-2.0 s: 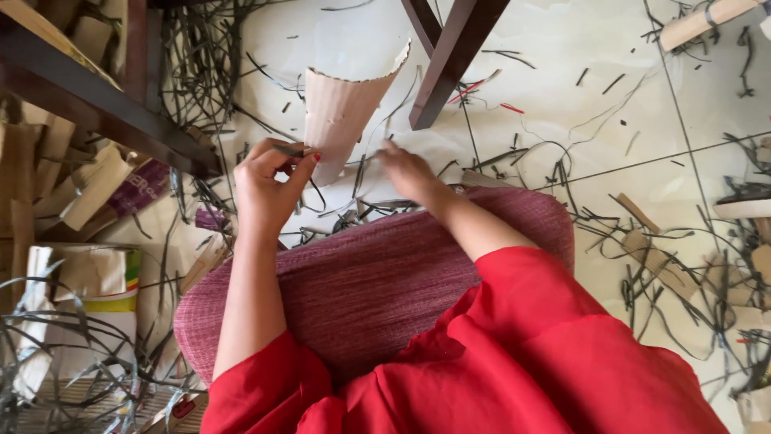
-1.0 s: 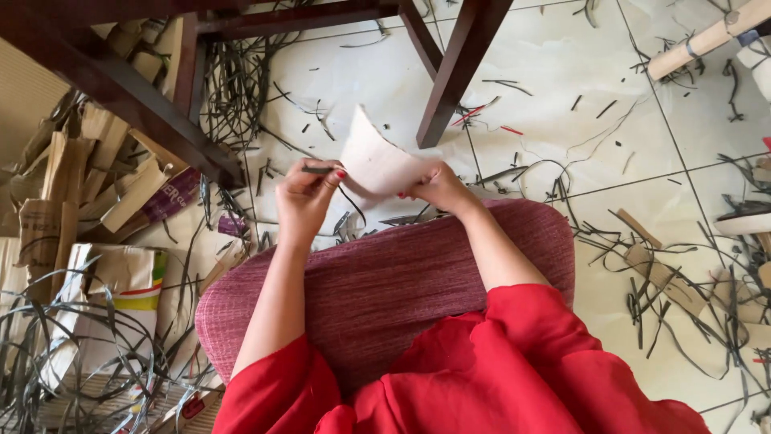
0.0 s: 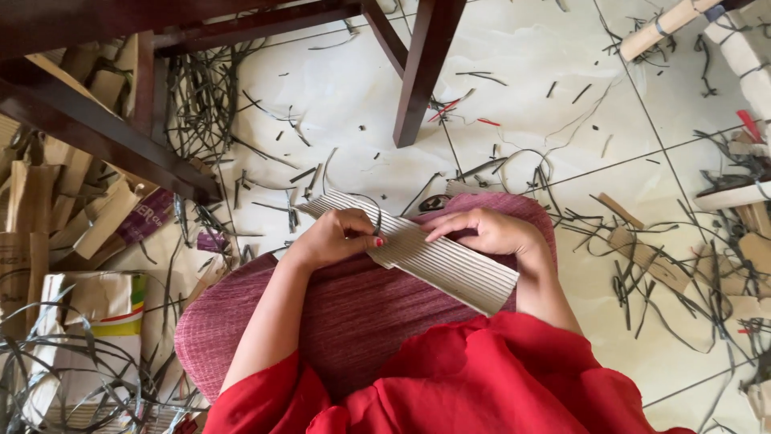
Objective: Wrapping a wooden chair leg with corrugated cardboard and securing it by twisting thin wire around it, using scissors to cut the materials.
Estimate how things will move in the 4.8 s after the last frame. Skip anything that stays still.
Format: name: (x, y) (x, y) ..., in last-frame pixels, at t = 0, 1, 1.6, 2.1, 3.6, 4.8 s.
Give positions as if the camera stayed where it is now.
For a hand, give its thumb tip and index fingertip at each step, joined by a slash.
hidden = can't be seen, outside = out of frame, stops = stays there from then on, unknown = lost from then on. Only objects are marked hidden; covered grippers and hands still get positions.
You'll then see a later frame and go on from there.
curved corrugated cardboard piece: (416, 251) (428, 69) (426, 60) (423, 58) (420, 63) (420, 63)
thin dark grey tying strip: (377, 223) (298, 214) (339, 190) (342, 184) (401, 151) (373, 155)
left hand: (381, 242)/(378, 239) (296, 194)/(301, 192) (324, 192)/(327, 203) (327, 187)/(331, 185) (345, 190)/(351, 201) (323, 159)/(335, 150)
right hand: (452, 242)/(421, 239) (465, 60)/(486, 12) (402, 72)/(445, 53) (408, 87)/(474, 44) (444, 113)/(445, 108) (420, 154)/(417, 153)

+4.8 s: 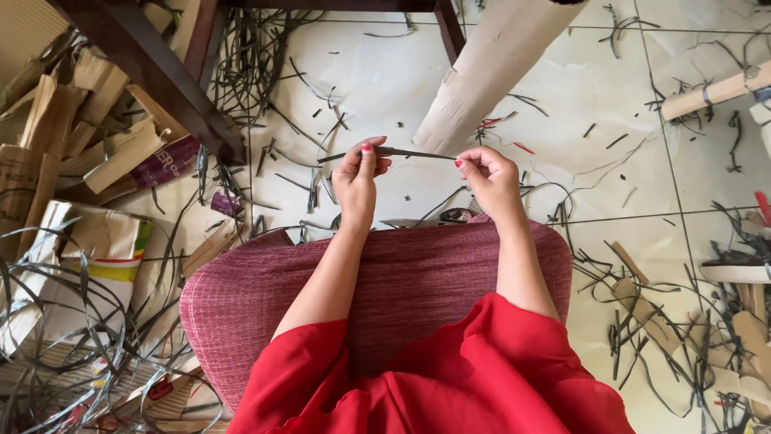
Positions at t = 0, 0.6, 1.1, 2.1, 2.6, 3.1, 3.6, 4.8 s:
curved corrugated cardboard piece: (488, 72) (488, 72) (488, 72) (488, 72) (488, 72) (508, 77) (508, 67) (508, 75)
thin dark grey tying strip: (416, 153) (535, 149) (614, 82) (452, 48) (458, 57) (488, 47) (509, 62) (549, 37)
left hand: (366, 145)/(380, 139) (365, 145)/(392, 136) (368, 147)/(391, 141) (446, 36)/(451, 32) (446, 71)/(438, 72) (524, 77)/(488, 74) (510, 72)/(487, 73) (517, 64)/(532, 2)
right hand: (461, 163)/(458, 161) (580, 160)/(578, 157) (646, 124)/(653, 119) (548, 25)/(534, 25) (556, 67)/(550, 59) (556, 71)/(553, 63) (529, 75)/(529, 48) (543, 43)/(561, 34)

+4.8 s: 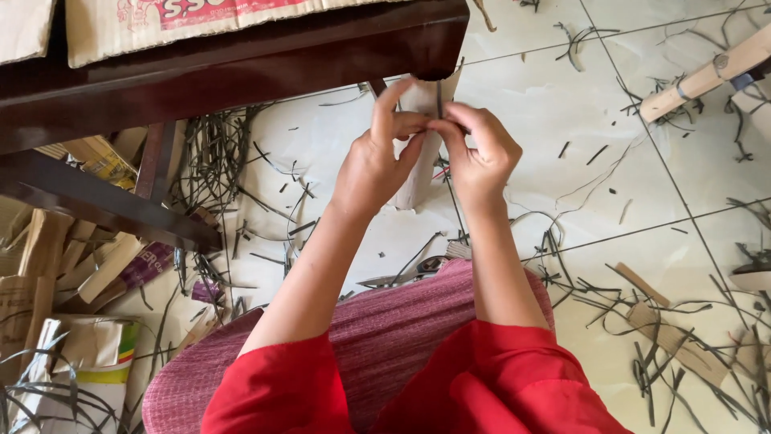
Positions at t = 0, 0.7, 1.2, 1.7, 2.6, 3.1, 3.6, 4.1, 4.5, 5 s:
thin dark grey tying strip: (438, 111) (417, 130) (419, 121) (419, 113) (453, 121) (459, 108) (448, 100) (449, 109) (444, 104) (434, 108)
left hand: (419, 138)/(409, 86) (412, 133)/(395, 125) (405, 128)/(407, 135) (384, 127)/(388, 127) (428, 123)/(442, 116) (437, 117)/(443, 127) (432, 110)/(437, 118) (439, 120)/(440, 116) (433, 112)/(432, 109) (422, 127)/(406, 112)
right hand: (437, 115)/(447, 107) (430, 136)/(426, 135) (437, 118)/(438, 121) (451, 94)/(451, 101) (436, 134)/(443, 133) (462, 108)/(462, 115) (458, 87)/(457, 95) (449, 107)/(453, 112) (443, 118)/(442, 119) (445, 111)/(432, 111)

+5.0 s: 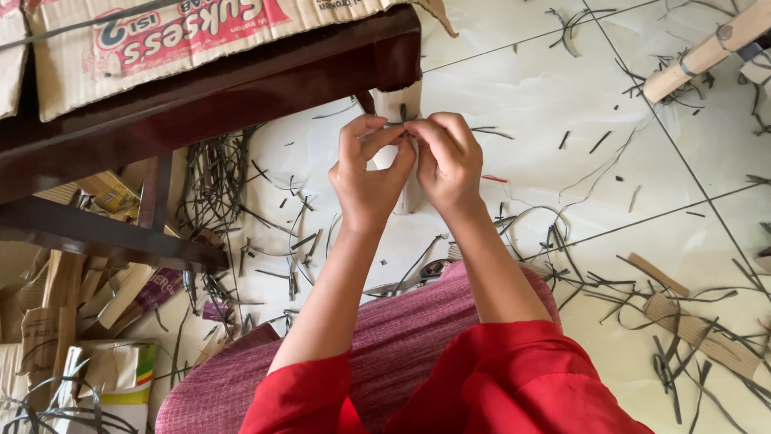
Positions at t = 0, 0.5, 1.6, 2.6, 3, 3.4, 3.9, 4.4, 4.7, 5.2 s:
thin dark grey tying strip: (402, 123) (399, 127) (406, 124) (392, 146) (392, 146) (392, 146) (392, 146) (392, 146) (396, 126) (392, 130)
black-handled scissors: (413, 281) (413, 281) (413, 281) (413, 281) (413, 281) (406, 259) (389, 239) (440, 227) (435, 208) (419, 178)
left hand: (401, 139)/(381, 127) (403, 142)/(395, 134) (399, 145)/(391, 141) (298, 228)/(306, 228) (324, 232)/(326, 233) (317, 237)/(318, 230) (325, 237)/(324, 227) (383, 153)/(377, 137) (387, 151)/(385, 140) (380, 155)/(353, 135)
right hand: (422, 122)/(407, 123) (416, 127)/(408, 131) (437, 101)/(446, 105) (430, 217)/(424, 214) (448, 255)/(454, 238) (435, 259)/(429, 245) (421, 247)/(425, 237) (464, 262)/(458, 239) (454, 245)/(446, 225) (440, 206)/(432, 198)

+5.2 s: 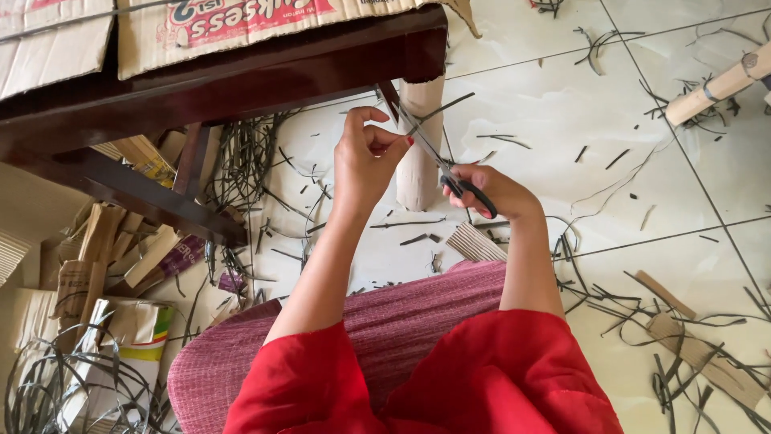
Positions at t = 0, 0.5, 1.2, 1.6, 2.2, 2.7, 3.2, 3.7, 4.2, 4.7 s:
black-handled scissors: (441, 163) (496, 176) (462, 203) (447, 196) (442, 170) (422, 212) (391, 238) (398, 246) stops
left hand: (406, 144)/(383, 123) (416, 149)/(410, 131) (398, 136)/(397, 129) (395, 134)/(398, 129) (393, 139)/(398, 133) (345, 168)/(350, 165) (335, 266)/(336, 244) (353, 289)/(351, 268) (361, 290)/(361, 271) (367, 294)/(364, 275)
right hand: (457, 197)/(450, 192) (525, 219)/(488, 213) (497, 236)/(462, 233) (473, 226)/(449, 226) (469, 200)/(443, 200) (425, 237)/(432, 225) (389, 254)/(415, 263) (393, 254)/(417, 269) (395, 251)/(417, 266) (407, 264)/(423, 269)

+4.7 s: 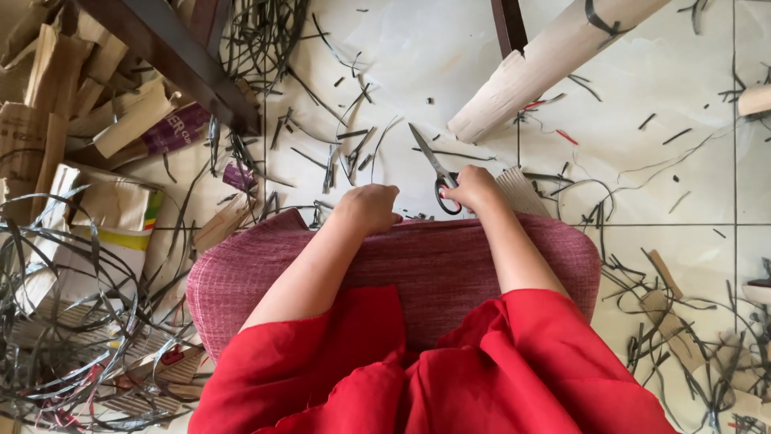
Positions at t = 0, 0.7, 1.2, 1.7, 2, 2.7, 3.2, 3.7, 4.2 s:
thin dark grey tying strip: (359, 147) (362, 144) (388, 128) (418, 133) (424, 124) (457, 140) (529, 124) (659, 74) (601, 45)
left hand: (399, 220)/(395, 198) (367, 164)/(364, 158) (391, 141)/(396, 128) (409, 125)/(404, 105) (404, 107)/(401, 92) (438, 145)/(441, 117) (439, 153)/(444, 114) (424, 139)/(427, 100) (451, 46)/(425, 2)
right hand: (446, 196)/(460, 205) (460, 195)/(465, 185) (457, 195)/(461, 188) (427, 142)/(420, 127) (436, 142)/(433, 140) (454, 162)/(458, 139) (581, 137)/(579, 135) (683, 125)/(687, 120) (608, 55)/(611, 49)

